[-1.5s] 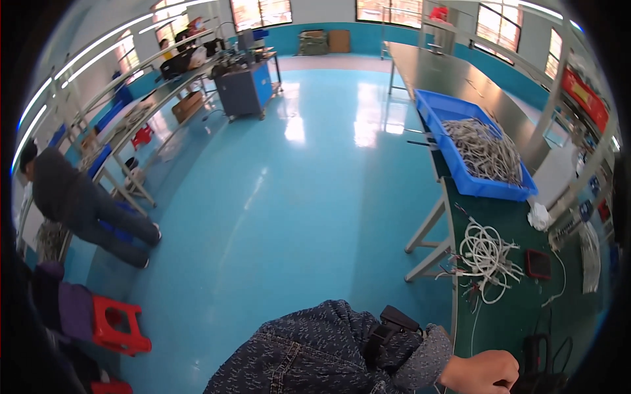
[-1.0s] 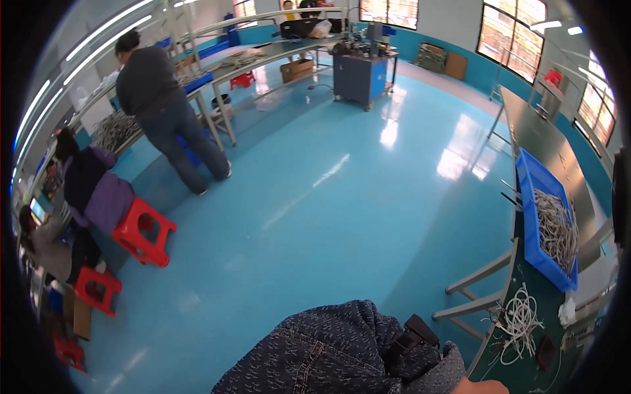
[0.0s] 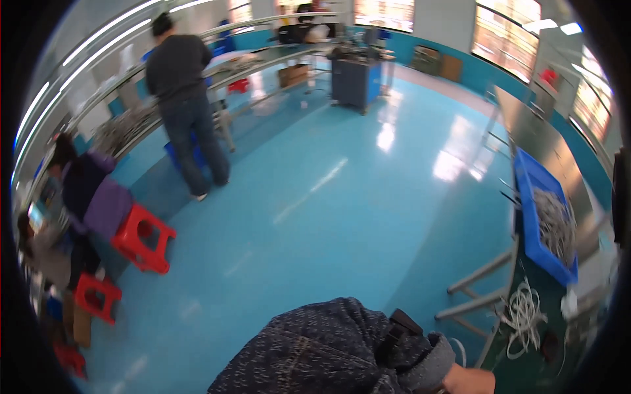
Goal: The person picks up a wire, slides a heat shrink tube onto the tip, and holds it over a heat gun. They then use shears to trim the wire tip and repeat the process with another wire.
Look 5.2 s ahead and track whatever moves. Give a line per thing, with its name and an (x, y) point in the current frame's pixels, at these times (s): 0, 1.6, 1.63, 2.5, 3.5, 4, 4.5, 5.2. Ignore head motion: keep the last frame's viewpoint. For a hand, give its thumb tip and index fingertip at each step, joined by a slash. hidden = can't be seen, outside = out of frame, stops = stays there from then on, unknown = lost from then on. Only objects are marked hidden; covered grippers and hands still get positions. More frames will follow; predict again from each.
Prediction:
grey wire with connector: (459, 349) outside outside outside (452, 393) outside (463, 383) outside
left hand: outside outside outside outside outside outside (475, 384)/(474, 387) outside

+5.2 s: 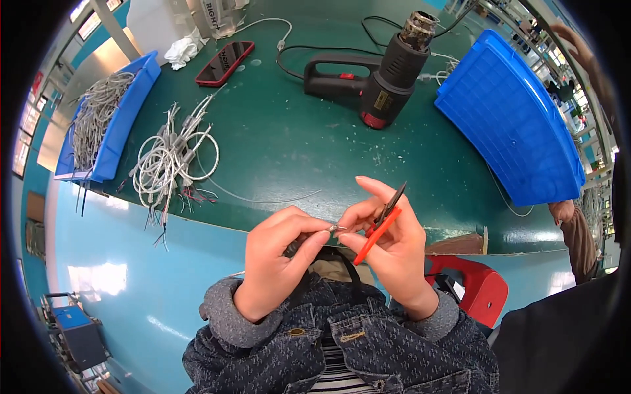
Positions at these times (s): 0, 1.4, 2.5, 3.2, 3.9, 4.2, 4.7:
red-handled shears: (380, 225) (386, 224) (359, 213) (354, 229) (350, 241) (350, 242) (348, 247)
grey wire with connector: (306, 241) (294, 268) (305, 240) (278, 247) (256, 260) (254, 261) (259, 262)
left hand: (323, 237)/(325, 227) (302, 216)/(309, 242) (313, 238)/(313, 229) (302, 242)/(305, 246) (290, 267)/(293, 268) (291, 268)/(294, 272) (294, 272)/(297, 271)
right hand: (344, 239)/(359, 178) (357, 223)/(367, 180) (331, 226)/(332, 193) (337, 242)/(327, 211) (357, 248)/(338, 238) stops

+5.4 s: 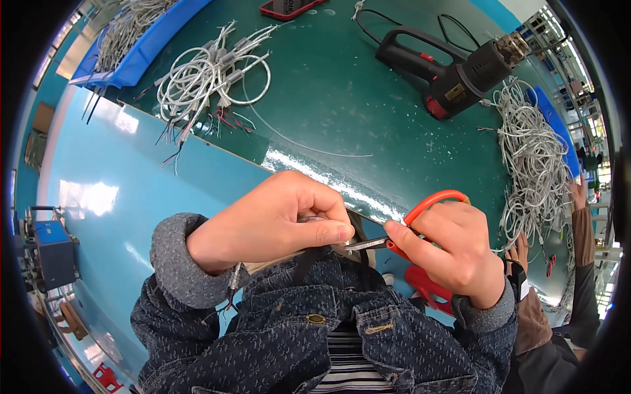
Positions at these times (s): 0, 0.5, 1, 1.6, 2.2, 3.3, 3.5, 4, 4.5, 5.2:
red-handled shears: (399, 236) (398, 239) (395, 240) (395, 239) (363, 220) (385, 220) (384, 221) (384, 223) (382, 233) (393, 224)
grey wire with connector: (310, 219) (310, 219) (311, 219) (313, 219) (285, 232) (283, 212) (283, 207) (292, 211) stops
right hand: (405, 245)/(395, 227) (406, 245)/(395, 228) (401, 245)/(390, 230) (398, 243)/(388, 225) (373, 235)/(365, 216) (389, 225)/(366, 200) (386, 226)/(363, 200) (385, 225)/(363, 198) (388, 236)/(367, 210) (394, 234)/(372, 206)

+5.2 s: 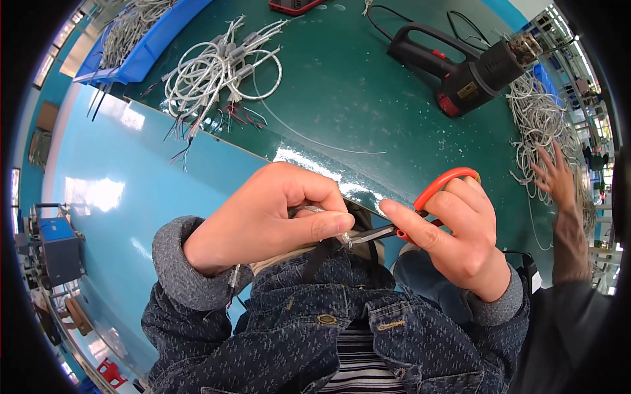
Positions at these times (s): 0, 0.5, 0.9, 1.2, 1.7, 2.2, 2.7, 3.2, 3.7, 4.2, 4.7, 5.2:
red-handled shears: (408, 223) (404, 222) (404, 218) (402, 222) (409, 233) (416, 244) (415, 244) (430, 248) (429, 233) (427, 231) (424, 227) (419, 225)
grey wire with connector: (308, 209) (307, 209) (312, 205) (317, 207) (327, 219) (344, 226) (351, 222) (346, 217) (337, 214) (335, 212) (332, 205) (332, 207)
left hand: (346, 229)/(329, 235) (345, 225)/(330, 232) (346, 219)/(330, 227) (351, 218)/(335, 229) (372, 228)/(354, 247) (378, 248)/(354, 256) (380, 238)/(355, 243) (378, 236)/(356, 241) (375, 229)/(358, 237) (371, 227)/(353, 235) (364, 217)/(345, 228) (364, 218)/(346, 228)
right hand: (409, 232)/(388, 204) (411, 232)/(384, 203) (407, 228)/(385, 201) (406, 228)/(385, 201) (422, 228)/(396, 210) (427, 247)/(401, 228) (432, 243)/(407, 221) (440, 247)/(423, 223) (434, 237)/(417, 213) (430, 237)/(415, 212) (431, 234)/(414, 208) (426, 234)/(409, 208)

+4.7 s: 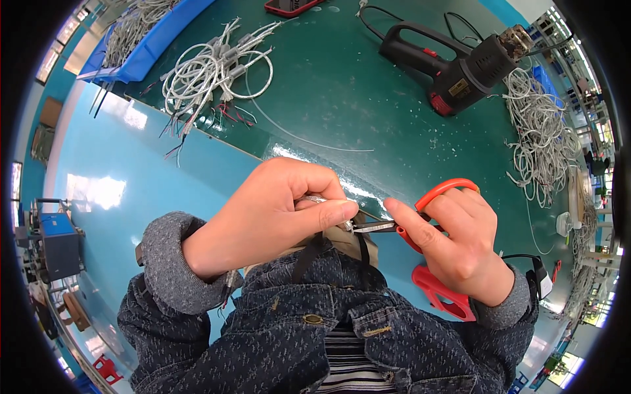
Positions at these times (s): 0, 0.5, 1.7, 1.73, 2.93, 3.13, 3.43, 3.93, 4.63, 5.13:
red-handled shears: (408, 225) (402, 222) (398, 229) (397, 229) (415, 217) (395, 217) (396, 214) (393, 214) (388, 225) (407, 227)
grey wire with connector: (312, 199) (312, 201) (314, 204) (313, 204) (296, 199) (293, 201) (293, 202) (293, 198) (297, 207) (307, 210)
left hand: (344, 212)/(326, 222) (344, 212)/(326, 223) (354, 214)/(333, 225) (353, 214)/(332, 225) (333, 214)/(319, 219) (332, 212)/(315, 219) (330, 216)/(312, 221) (332, 210)/(313, 215) (334, 204)/(328, 219) (347, 218)/(335, 225)
right hand: (417, 232)/(396, 204) (412, 232)/(391, 203) (400, 232)/(390, 204) (400, 231)/(390, 204) (402, 226)/(395, 192) (396, 221)/(375, 196) (398, 220)/(374, 191) (396, 219)/(376, 190) (396, 228)/(373, 193) (400, 229)/(390, 196)

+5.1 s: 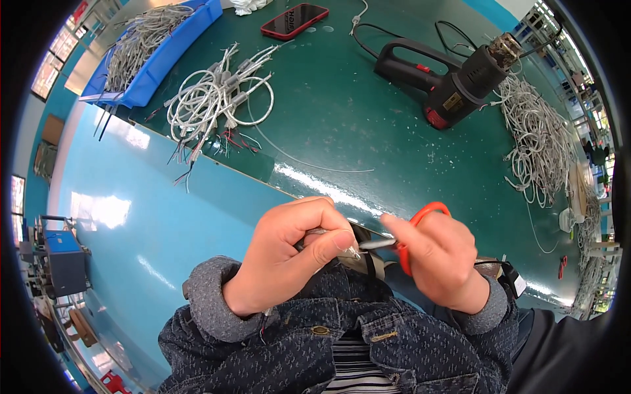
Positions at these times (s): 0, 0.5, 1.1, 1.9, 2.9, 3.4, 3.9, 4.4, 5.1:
red-handled shears: (406, 242) (410, 230) (417, 220) (397, 204) (404, 234) (400, 240) (403, 251) (398, 251) (421, 221)
grey wire with connector: (314, 232) (311, 229) (322, 234) (312, 215) (300, 234) (305, 235) (311, 235) (313, 238) (313, 221)
left hand: (351, 238)/(340, 245) (344, 231)/(343, 232) (347, 229)/(351, 219) (342, 218)/(345, 206) (341, 248)/(332, 250) (347, 248)/(333, 258) (350, 249)/(340, 260) (353, 252)/(340, 262) (342, 226)/(340, 234)
right hand: (401, 244)/(389, 215) (399, 236)/(395, 205) (369, 227)/(394, 189) (374, 216)/(368, 171) (411, 242)/(395, 225) (405, 251)/(389, 227) (407, 261)/(386, 235) (403, 258)/(386, 237) (403, 234)/(397, 209)

